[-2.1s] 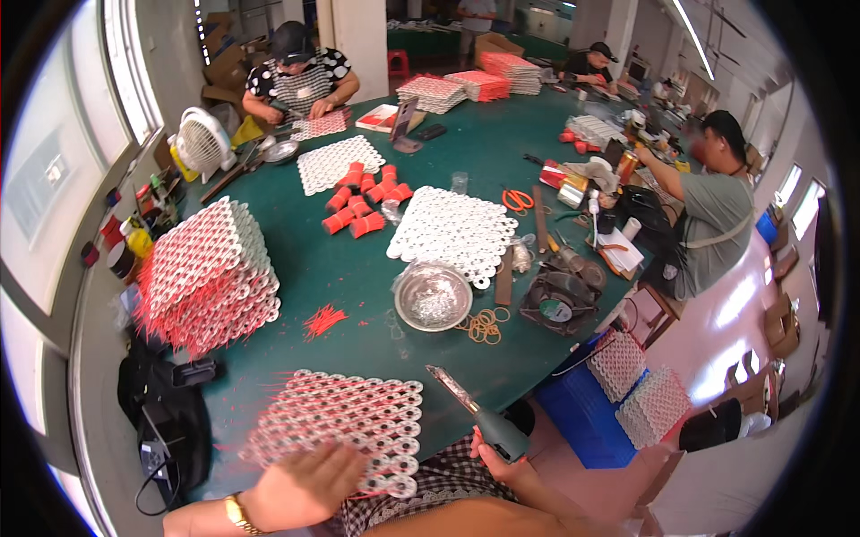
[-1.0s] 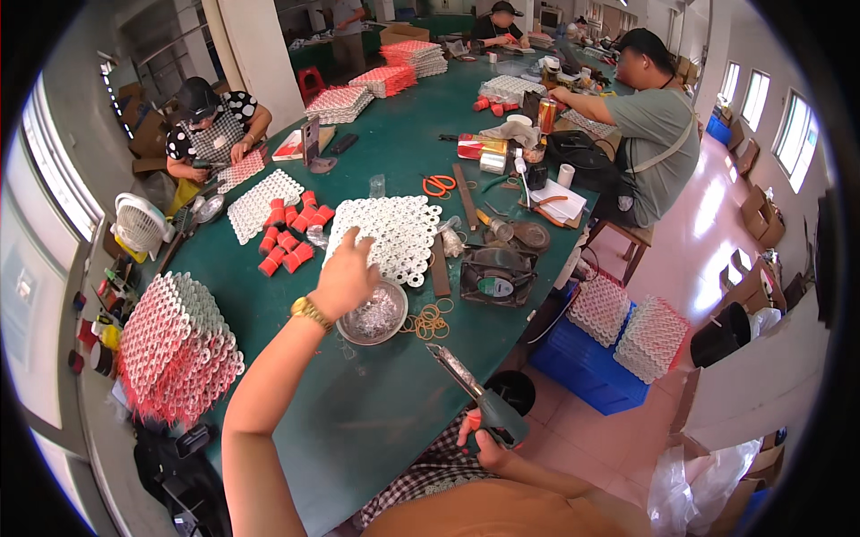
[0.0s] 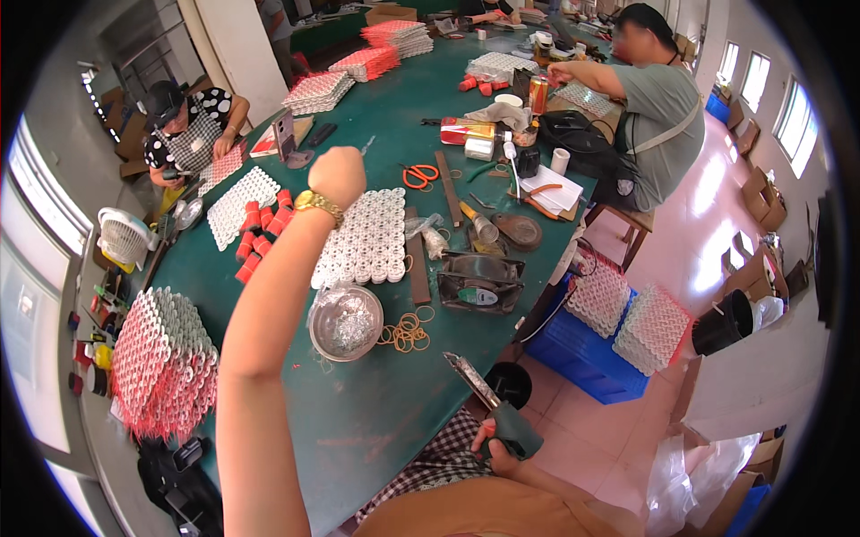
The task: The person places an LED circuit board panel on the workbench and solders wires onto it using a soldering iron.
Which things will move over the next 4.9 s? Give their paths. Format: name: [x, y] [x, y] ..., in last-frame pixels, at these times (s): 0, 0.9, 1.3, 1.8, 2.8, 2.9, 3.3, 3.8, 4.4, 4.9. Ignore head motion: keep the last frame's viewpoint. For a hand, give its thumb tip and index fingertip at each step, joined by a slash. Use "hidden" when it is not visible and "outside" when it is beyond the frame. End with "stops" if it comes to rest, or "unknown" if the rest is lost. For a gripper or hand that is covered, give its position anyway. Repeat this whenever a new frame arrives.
dark green soldering gun: [511, 423] [512, 418] [502, 431] [505, 413] [461, 409] [461, 398] [465, 386] [443, 387] [411, 351] [390, 366]
white LED circuit board panel: [336, 181] [344, 440] [347, 438] [362, 434] [333, 417] stops
bundle of short red wires: [275, 262] [275, 262] [275, 262] [275, 262] [275, 262] [275, 262] [285, 262] [267, 306] [342, 405] [347, 425]
tan rubber band: hidden hidden hidden hidden [274, 262] [274, 262] hidden hidden hidden [357, 418]
left hand: [350, 168]/[349, 170] [289, 458]/[289, 449] [354, 491]/[353, 454] [346, 446]/[342, 424] [263, 333]/[261, 330] [266, 289]/[261, 275] [284, 270]/[274, 256] [281, 316]/[261, 293] [321, 400]/[336, 405] [346, 422]/[361, 411]
right hand: [489, 445]/[481, 422] [495, 442]/[488, 418] [485, 456]/[475, 429] [492, 440]/[481, 419] [450, 441]/[444, 423] [454, 433]/[443, 415] [454, 420]/[445, 402] [432, 419]/[421, 401] [387, 404]/[393, 369] [371, 413]/[369, 383]

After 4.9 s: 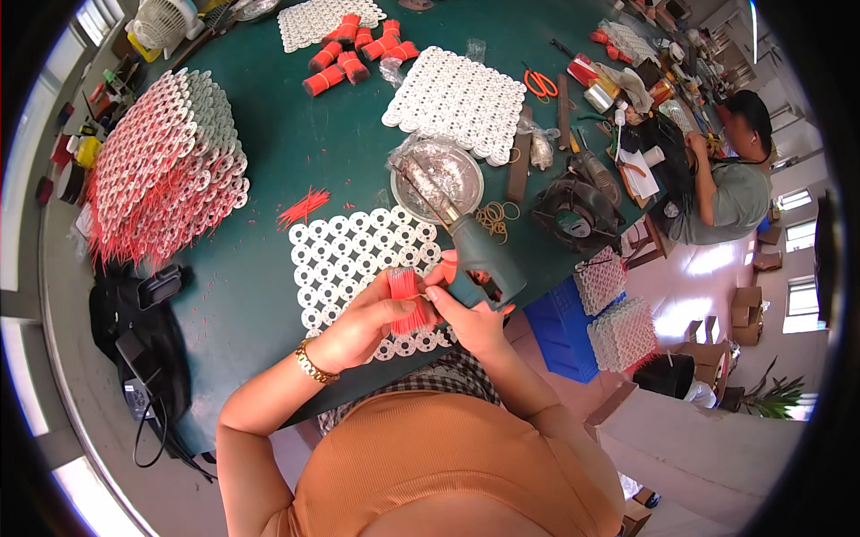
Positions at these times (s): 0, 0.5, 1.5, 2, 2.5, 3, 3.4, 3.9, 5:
dark green soldering gun: [477, 251] [407, 299] [397, 306] [456, 263] [446, 213] [509, 231] [475, 246] [448, 243] [529, 209]
bundle of short red wires: [407, 301] hidden hidden [421, 291] [413, 292] [401, 297] [408, 304] [414, 298] [387, 298]
left hand: [413, 298]/[423, 288] [422, 316]/[434, 288] [421, 311]/[423, 293] [436, 312]/[437, 280] [413, 299]/[421, 289] [398, 310]/[436, 258] [405, 314]/[442, 263] [403, 311]/[438, 271] [382, 322]/[416, 283]
right hand: [431, 294]/[445, 260] [418, 300]/[440, 246] [407, 317]/[406, 266] [430, 290]/[458, 250] [432, 240]/[448, 217] [465, 260]/[478, 227] [439, 275]/[442, 264] [433, 277]/[436, 262] [514, 222]/[529, 207]

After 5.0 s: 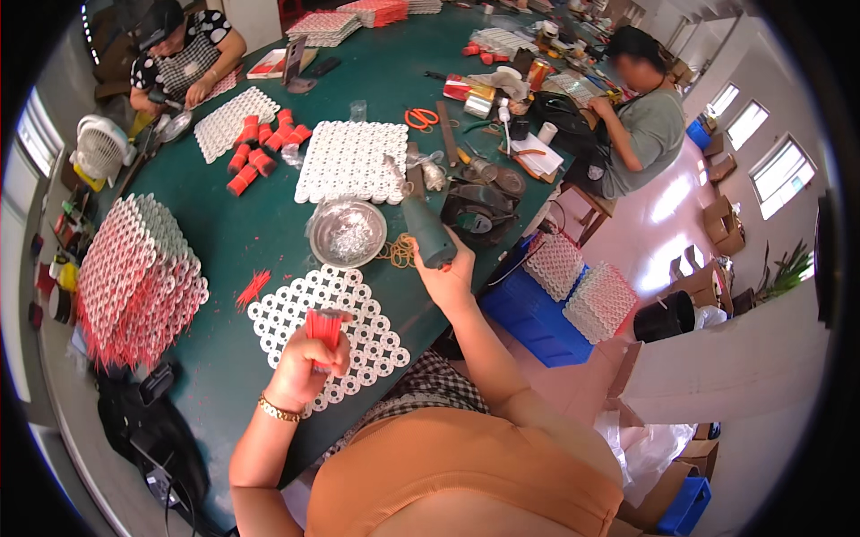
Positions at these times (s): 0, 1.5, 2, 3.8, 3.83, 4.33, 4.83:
dark green soldering gun: [425, 227] [445, 255] [460, 259] [483, 289] [483, 288] [485, 294] [499, 286]
bundle of short red wires: [322, 334] [257, 277] [248, 272] [240, 280] stops
left hand: [329, 357]/[350, 320] [269, 279]/[245, 270] [257, 288]/[247, 250] [328, 249]/[328, 250] [330, 249]/[330, 250] [332, 236]/[333, 235] [353, 243]/[373, 229]
right hand: [417, 243]/[424, 226] [424, 284]/[426, 264] [435, 287]/[440, 268] [460, 311]/[463, 291] [460, 311]/[464, 291] [462, 314]/[465, 292] [473, 311]/[477, 289]

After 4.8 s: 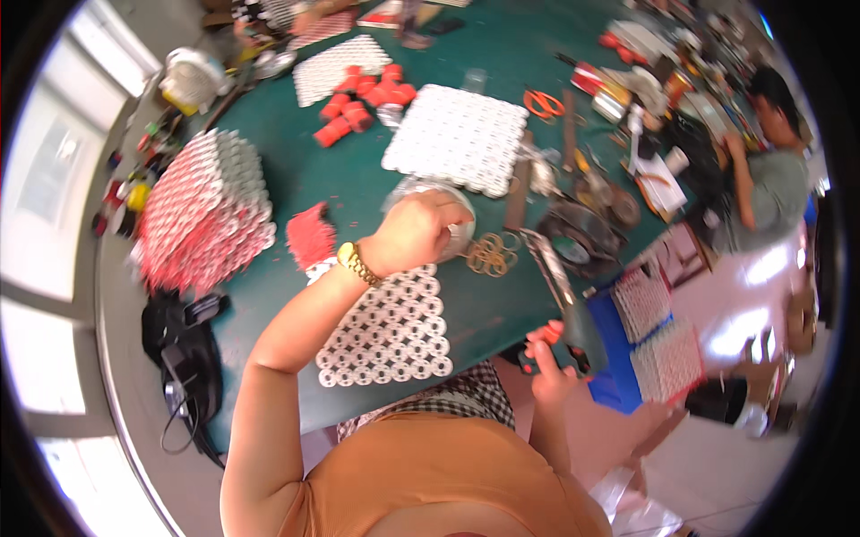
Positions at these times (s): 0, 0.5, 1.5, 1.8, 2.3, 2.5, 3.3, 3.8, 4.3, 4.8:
dark green soldering gun: [578, 329] [544, 297] [495, 286] [470, 292] [479, 292] [505, 285] [456, 325] stops
left hand: [439, 230]/[465, 221] [155, 278]/[149, 271] [174, 241]/[137, 254] [140, 295]/[135, 296] [326, 241]/[326, 210] [354, 244]/[360, 216] [314, 223]/[312, 211] [334, 273]/[328, 267] [336, 268]/[333, 264] [320, 251]/[318, 246]
right hand: [541, 345]/[554, 323] [520, 337]/[519, 302] [476, 327]/[473, 294] [453, 329]/[450, 299] [467, 322]/[460, 290] [486, 317]/[481, 291] [438, 349]/[437, 326] [439, 354]/[437, 329] [449, 362]/[442, 335] [443, 363]/[436, 337]

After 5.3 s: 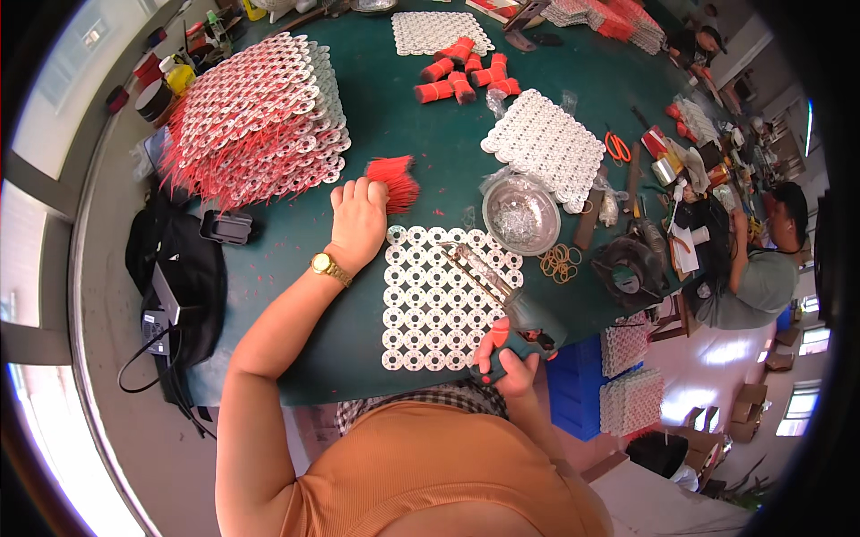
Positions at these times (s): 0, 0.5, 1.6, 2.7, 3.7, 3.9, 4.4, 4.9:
dark green soldering gun: [529, 315] [544, 314] [482, 317] [487, 320] [486, 311] [483, 313] [480, 312] [507, 311]
short red wire: hidden [375, 210] [389, 232] [391, 233] [391, 232] [391, 233] [391, 233] [386, 223]
left hand: [384, 200]/[383, 194] [371, 205]/[371, 204] [381, 241]/[377, 243] [381, 242]/[380, 244] [382, 238]/[379, 240] [383, 239]/[380, 241] [383, 240]/[380, 242] [379, 234]/[375, 234]
right hand: [506, 354]/[497, 322] [521, 339]/[519, 313] [464, 336]/[459, 332] [468, 331]/[464, 319] [464, 328]/[463, 328] [462, 331]/[458, 323] [461, 332]/[457, 319] [472, 338]/[474, 320]

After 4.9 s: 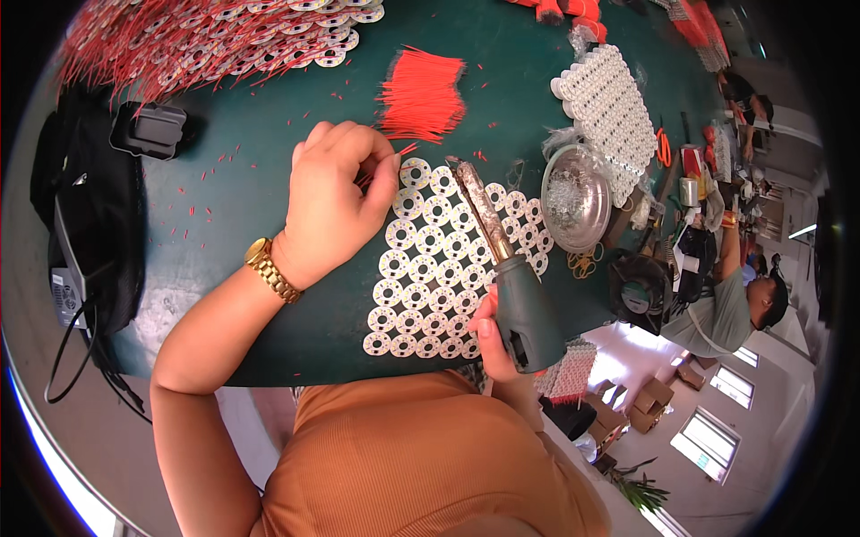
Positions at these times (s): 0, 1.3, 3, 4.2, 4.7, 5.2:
dark green soldering gun: [523, 303] [497, 309] [501, 294] [499, 317] stops
short red wire: [403, 150] hidden hidden [392, 169] stops
left hand: [387, 162]/[383, 164] [394, 185]/[388, 187] unknown
right hand: [473, 321]/[481, 302] [470, 323]/[467, 312] [466, 317]/[471, 306] [466, 332]/[465, 313] [460, 339]/[463, 325] [462, 335]/[463, 321]

